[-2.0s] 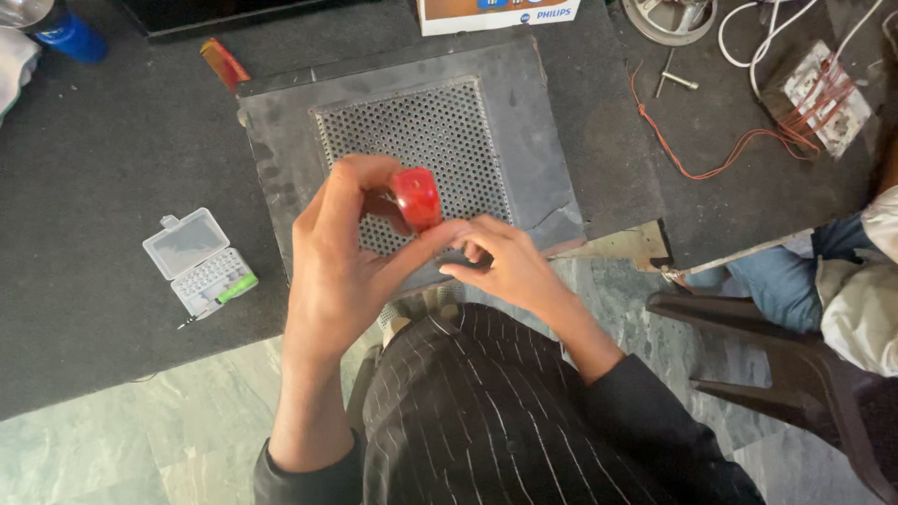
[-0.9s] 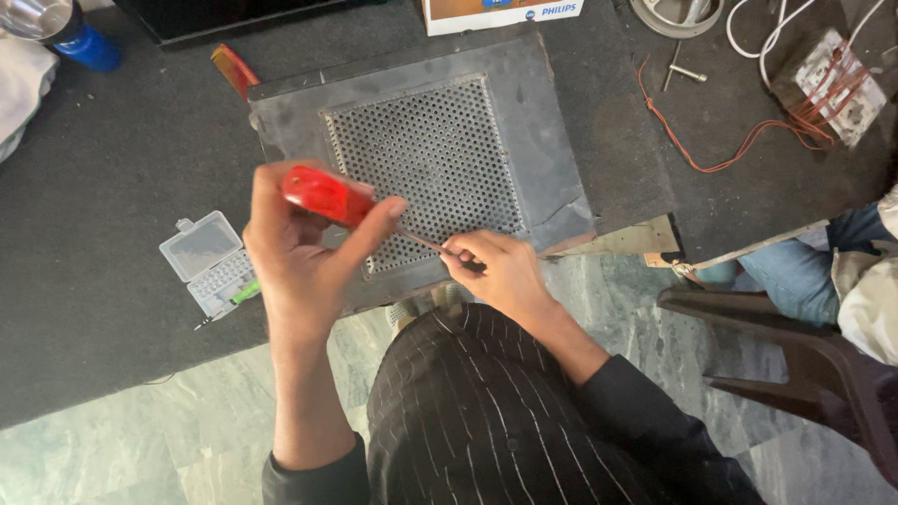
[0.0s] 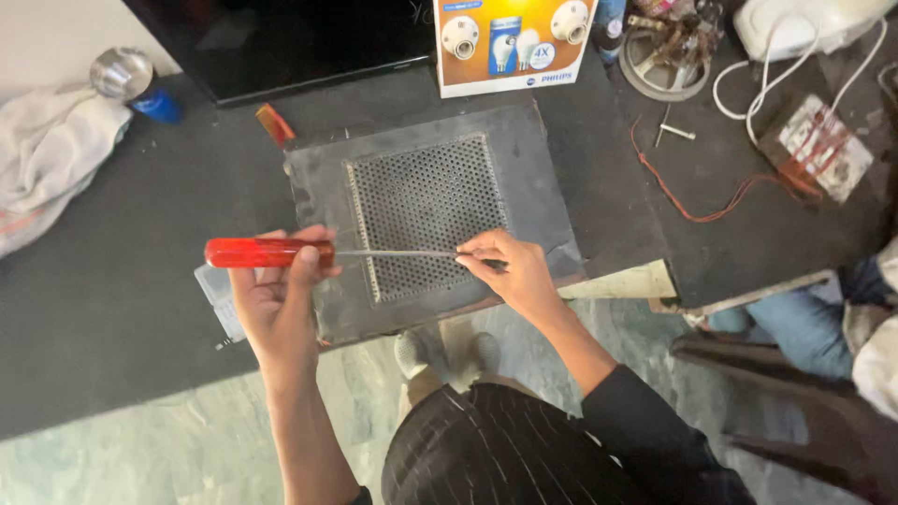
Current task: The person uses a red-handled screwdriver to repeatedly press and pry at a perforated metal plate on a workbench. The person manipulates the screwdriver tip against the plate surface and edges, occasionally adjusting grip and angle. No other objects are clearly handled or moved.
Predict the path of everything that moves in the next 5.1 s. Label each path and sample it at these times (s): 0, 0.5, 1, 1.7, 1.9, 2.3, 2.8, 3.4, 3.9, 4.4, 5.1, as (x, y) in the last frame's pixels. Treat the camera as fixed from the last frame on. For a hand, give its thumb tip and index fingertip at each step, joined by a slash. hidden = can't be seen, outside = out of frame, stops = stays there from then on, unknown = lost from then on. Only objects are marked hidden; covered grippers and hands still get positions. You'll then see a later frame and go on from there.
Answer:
red-handled screwdriver: (323, 254) (322, 266) (319, 239) (258, 213) (267, 199) (321, 196) (365, 189) (399, 193) (394, 203) (411, 203) (533, 206)
left hand: (305, 247)/(279, 230) (294, 262)/(276, 264) (366, 253)/(345, 230) (333, 230)/(333, 221) (343, 235)/(343, 222) (373, 247)/(378, 232) (386, 253)/(392, 236) (414, 258)/(419, 239) (438, 255)/(436, 237) (425, 214)/(420, 171) (555, 258)/(536, 210)
right hand: (462, 260)/(469, 246) (472, 265)/(478, 236) (467, 263)/(465, 248) (471, 296)/(469, 285) (478, 276)/(475, 259) (470, 261)/(464, 253) (497, 236)/(495, 222) (525, 227)/(537, 212) (458, 290)/(452, 277) (500, 277)/(491, 265) (518, 282)/(512, 268)

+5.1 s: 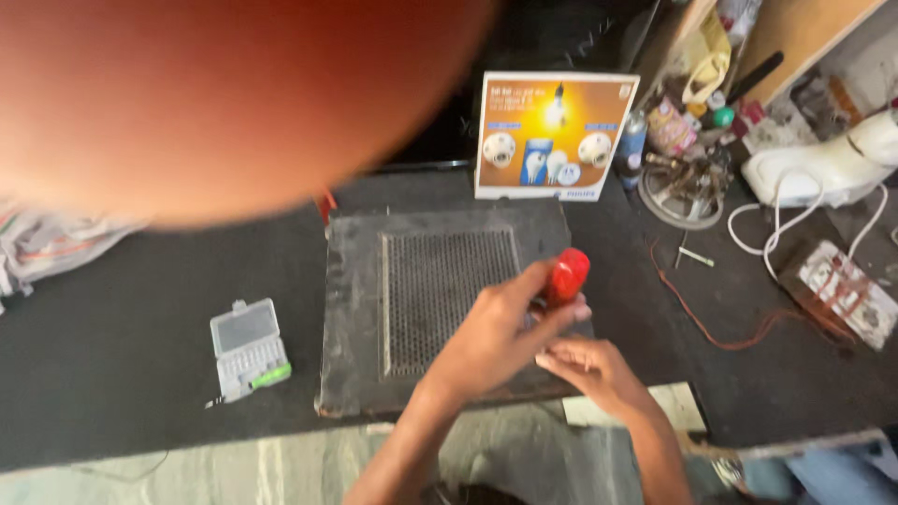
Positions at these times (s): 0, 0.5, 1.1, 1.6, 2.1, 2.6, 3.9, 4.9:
red-handled screwdriver: (563, 285) (615, 302) (602, 312) (589, 310) (664, 319) (575, 325) (610, 329) (578, 305)
left hand: (581, 315)/(565, 275) (628, 339)/(609, 291) (627, 336)/(602, 299) (618, 332)/(597, 295) (683, 341)/(696, 296) (609, 345)/(600, 292) (700, 333)/(654, 347) (633, 249)/(619, 284)
right hand: (547, 363)/(542, 351) (565, 358)/(565, 341) (566, 351)/(567, 328) (562, 357)/(559, 342) (619, 372)/(618, 362) (540, 354)/(538, 342) (552, 350)/(560, 351) (549, 357)/(545, 348)

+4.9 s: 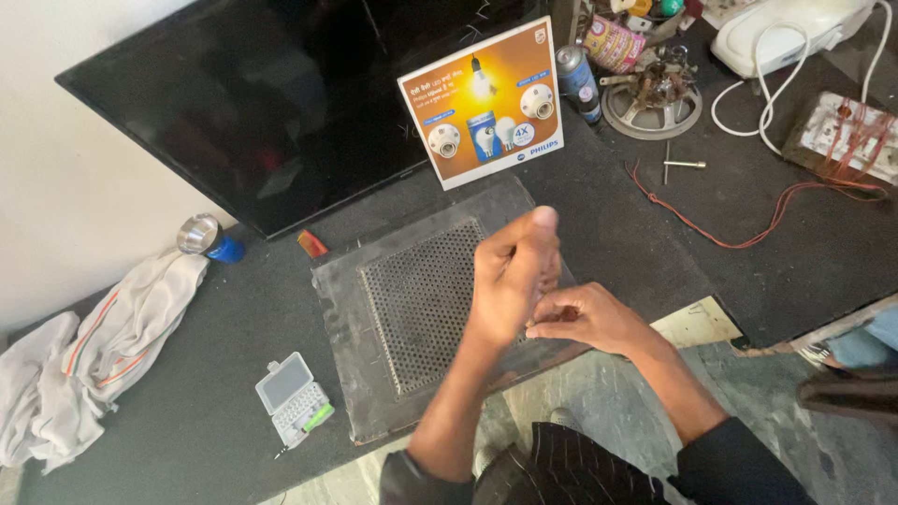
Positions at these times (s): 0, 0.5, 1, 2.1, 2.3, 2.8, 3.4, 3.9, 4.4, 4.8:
red-handled screwdriver: (533, 281) (531, 280) hidden (507, 289) (527, 280) (530, 270) (524, 274) (526, 287) (528, 283) (541, 297)
left hand: (542, 218)/(543, 259) (580, 253)/(548, 292) (560, 235)/(559, 264) (523, 256)/(533, 285) (540, 297)/(555, 275) (554, 280)/(540, 247) (550, 292)/(516, 248) (556, 290)/(520, 256) (546, 293)/(508, 260) (560, 314)/(534, 266)

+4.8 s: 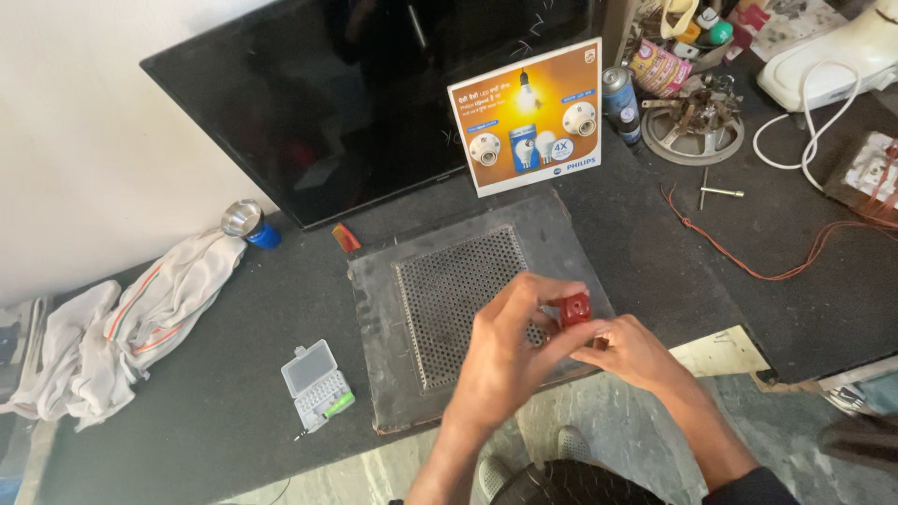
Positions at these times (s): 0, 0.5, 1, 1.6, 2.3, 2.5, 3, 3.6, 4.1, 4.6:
red-handled screwdriver: (574, 311) (570, 314) (576, 304) (569, 306) (591, 293) (586, 294) (577, 300) (569, 304) (573, 297) (569, 293)
left hand: (602, 324)/(581, 275) (600, 327)/(583, 282) (603, 315)/(572, 271) (604, 334)/(579, 257) (596, 308)/(598, 275) (586, 311)/(581, 281) (604, 312)/(582, 276) (599, 327)/(579, 276) (591, 322)/(570, 274) (588, 311)/(581, 266)

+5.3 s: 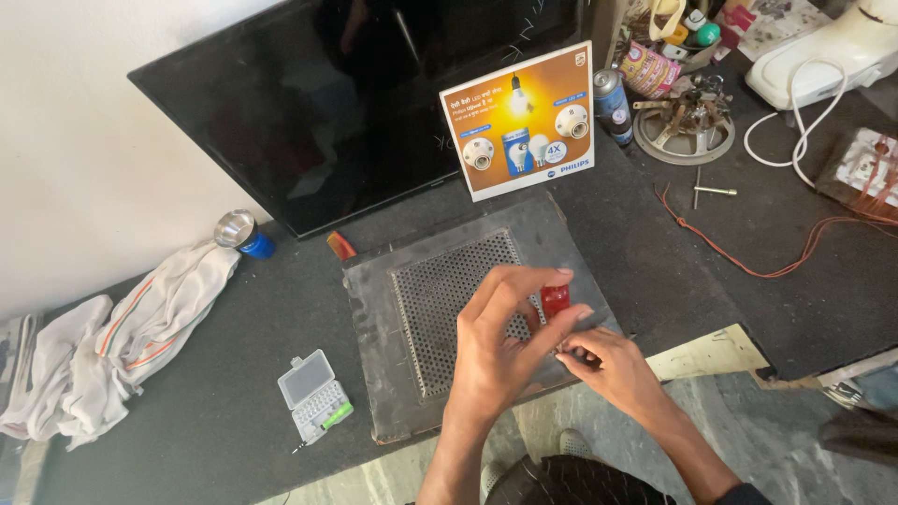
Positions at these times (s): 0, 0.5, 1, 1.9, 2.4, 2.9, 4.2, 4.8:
red-handled screwdriver: (556, 302) (539, 297) (527, 303) (489, 292) (469, 290) (467, 279) (454, 265) (529, 232)
left hand: (583, 316)/(561, 274) (574, 309)/(541, 264) (565, 303)/(521, 277) (469, 276)/(450, 248) (435, 266)/(416, 244) (431, 251)/(416, 235) (427, 246)/(406, 230) (531, 235)/(521, 188)
right hand: (562, 359)/(568, 348) (565, 359)/(563, 343) (564, 360)/(561, 345) (584, 332)/(580, 312) (578, 340)/(574, 322) (575, 332)/(569, 316) (556, 299)/(554, 277) (545, 289)/(544, 277)

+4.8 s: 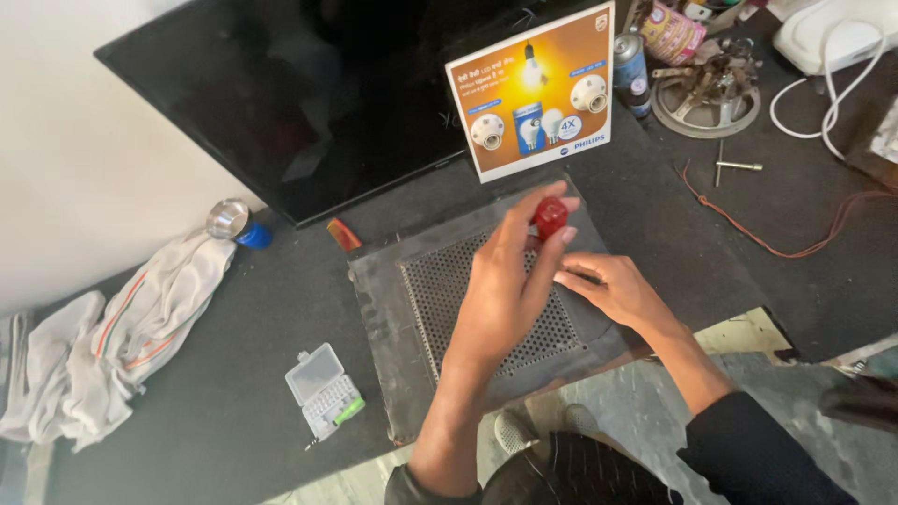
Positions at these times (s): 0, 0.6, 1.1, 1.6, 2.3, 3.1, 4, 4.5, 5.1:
red-handled screwdriver: (550, 222) (563, 206) (567, 203) (573, 207) (547, 203) (552, 196) (536, 215) (543, 210) (552, 214)
left hand: (565, 235)/(555, 182) (587, 217)/(577, 162) (593, 214)/(580, 162) (593, 220)/(585, 167) (581, 204)/(535, 173) (585, 211)/(554, 155) (571, 217)/(527, 179) (578, 209)/(531, 178) (585, 204)/(547, 177)

